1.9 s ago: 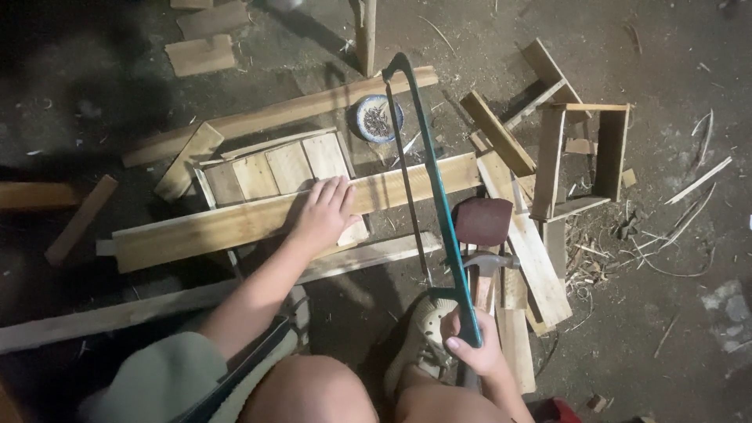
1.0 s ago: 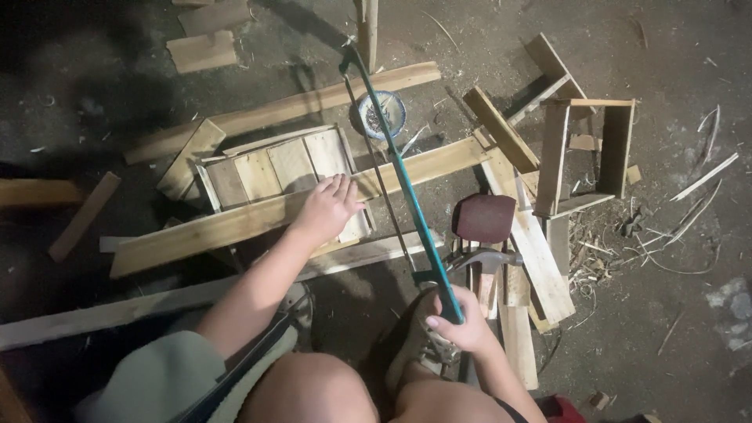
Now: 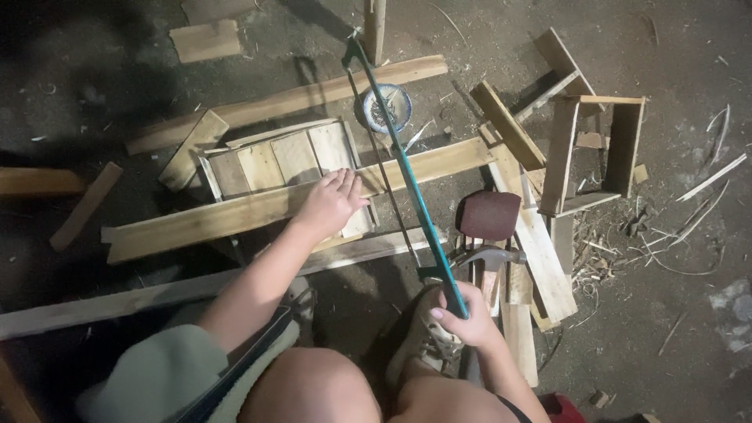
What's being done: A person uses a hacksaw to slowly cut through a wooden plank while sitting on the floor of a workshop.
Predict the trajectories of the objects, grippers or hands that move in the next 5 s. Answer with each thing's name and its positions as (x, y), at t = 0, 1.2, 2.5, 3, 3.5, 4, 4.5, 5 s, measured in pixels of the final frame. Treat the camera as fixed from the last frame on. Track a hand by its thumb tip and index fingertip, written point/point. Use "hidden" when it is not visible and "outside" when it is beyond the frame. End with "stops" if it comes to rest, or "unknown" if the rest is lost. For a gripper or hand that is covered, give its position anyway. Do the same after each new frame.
teal hacksaw: (410, 176) (405, 191) (396, 185) (393, 184) (392, 176) (398, 196) (387, 164) (389, 161)
right hand: (433, 315)/(445, 312) (433, 309)/(443, 313) (419, 304)/(422, 306) (419, 305)/(421, 305) (414, 298)/(418, 298) (434, 318)/(436, 318) (413, 290)/(416, 288) (410, 286)/(416, 287)

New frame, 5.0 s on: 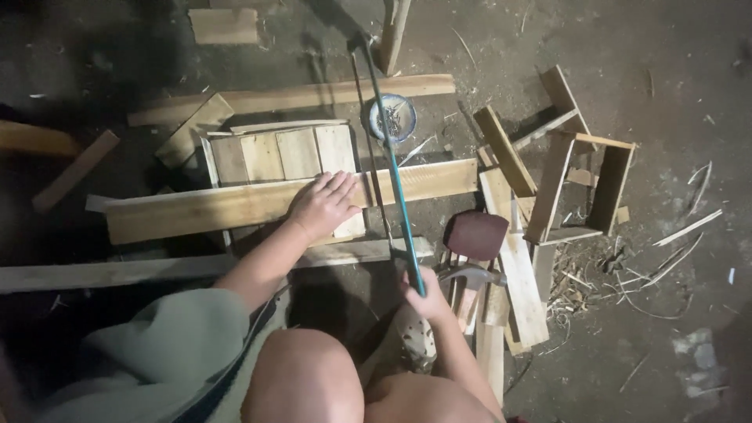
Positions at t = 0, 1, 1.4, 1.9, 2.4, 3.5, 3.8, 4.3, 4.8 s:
teal hacksaw: (392, 168) (392, 165) (403, 189) (411, 174) (422, 162) (407, 166) (405, 164) stops
long wide wooden plank: (295, 201) (300, 202) (306, 199) (311, 199) stops
right hand: (401, 291)/(407, 292) (405, 281)/(408, 282) (419, 316)/(421, 314) (414, 303)/(421, 305) (416, 287)/(422, 293) (412, 293)/(417, 295) (411, 291)/(416, 292) (409, 289)/(415, 291) (411, 279)/(408, 293)

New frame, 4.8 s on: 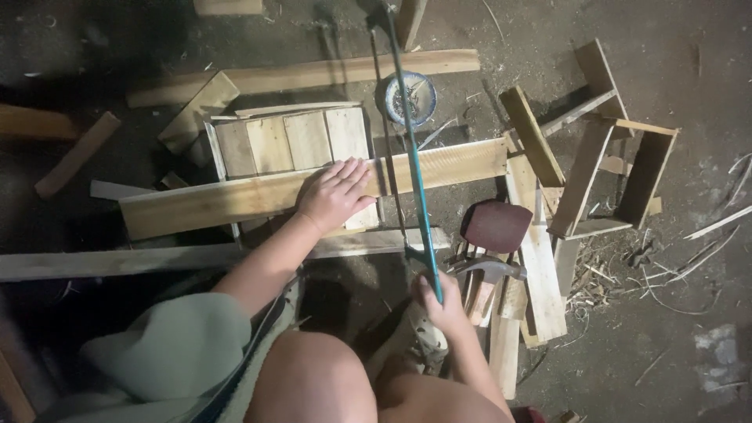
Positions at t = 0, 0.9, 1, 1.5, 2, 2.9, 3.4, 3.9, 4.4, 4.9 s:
teal hacksaw: (414, 157) (412, 186) (412, 182) (412, 185) (409, 198) (413, 196) (412, 193) (407, 178) (406, 175) (406, 188)
long wide wooden plank: (317, 189) (313, 191) (312, 188) (306, 187) (303, 189) stops
right hand: (420, 280)/(416, 294) (424, 307)/(422, 314) (425, 307)/(423, 313) (424, 310)/(422, 314) (416, 315)/(417, 324) (420, 312)/(414, 314) (421, 312)/(415, 311) (412, 294)/(413, 304) (411, 294)/(406, 295) (415, 305)/(412, 310)

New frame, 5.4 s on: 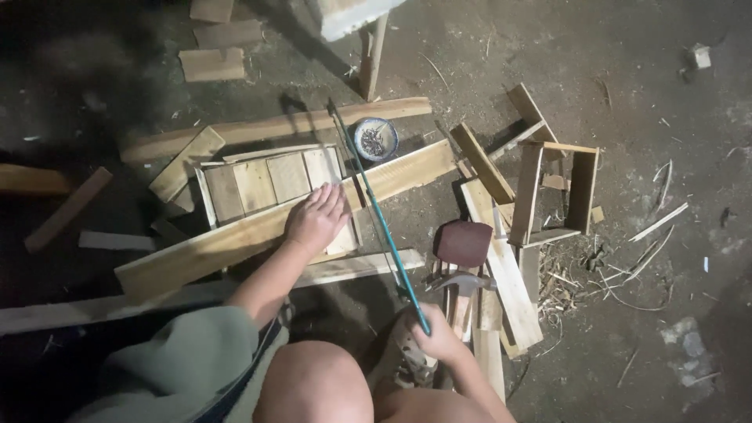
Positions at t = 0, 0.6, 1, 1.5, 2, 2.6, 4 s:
teal hacksaw: (378, 215) (371, 178) (385, 218) (386, 224) (388, 222) (387, 227) (383, 188)
right hand: (413, 329)/(413, 331) (397, 290)/(398, 297) (412, 329)/(413, 335) (415, 333)/(411, 334) (412, 332)/(409, 335) (416, 340)/(413, 339) (412, 294)/(410, 299)

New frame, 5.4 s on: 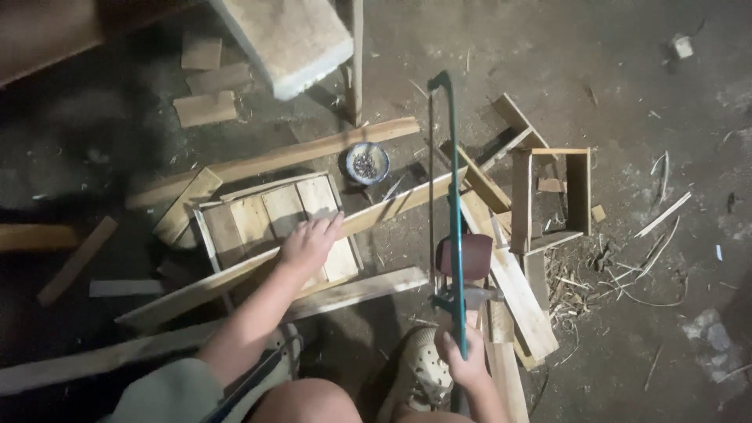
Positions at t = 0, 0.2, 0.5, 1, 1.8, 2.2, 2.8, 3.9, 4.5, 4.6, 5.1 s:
teal hacksaw: (455, 211) (447, 216) (424, 213) (381, 205) (373, 195) (377, 206) (388, 200) (377, 193) (381, 211) (387, 223) (383, 224)
long wide wooden plank: (300, 244) (301, 243) (298, 238) (310, 235) (307, 234) (308, 236) (309, 236) (311, 234) (307, 235) (308, 236) (301, 238)
left hand: (327, 226)/(341, 208) (336, 226)/(340, 208) (330, 230)/(333, 206) (342, 239)/(332, 203) stops
right hand: (447, 335)/(443, 342) (443, 336)/(439, 342) (432, 337)/(430, 345) (411, 313)/(413, 320) (403, 302)/(407, 310) (418, 309)/(421, 316) (424, 316)/(426, 323) (407, 302)/(410, 308) (415, 318)/(418, 325) (425, 332)/(424, 336) (417, 330)/(418, 337)

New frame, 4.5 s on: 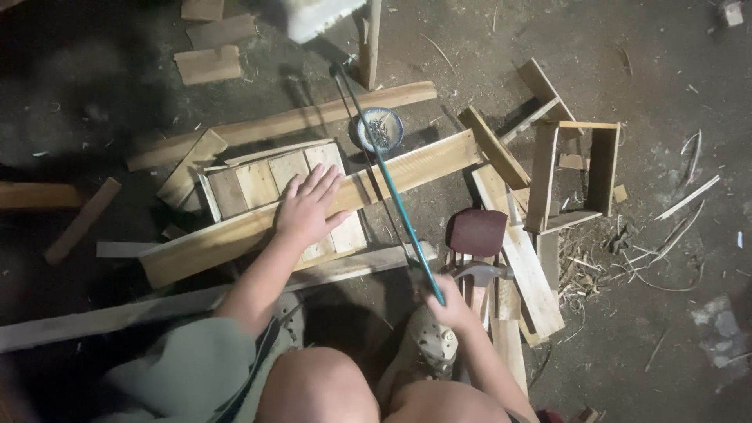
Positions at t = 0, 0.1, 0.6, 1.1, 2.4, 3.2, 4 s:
teal hacksaw: (390, 186) (397, 198) (392, 199) (385, 183) (430, 187) (469, 196) (462, 194)
right hand: (422, 295)/(424, 303) (431, 309)/(429, 314) (423, 307)/(424, 314) (414, 291)/(417, 299) (442, 316)/(440, 315) (458, 310)/(458, 304) (452, 305)/(452, 303)

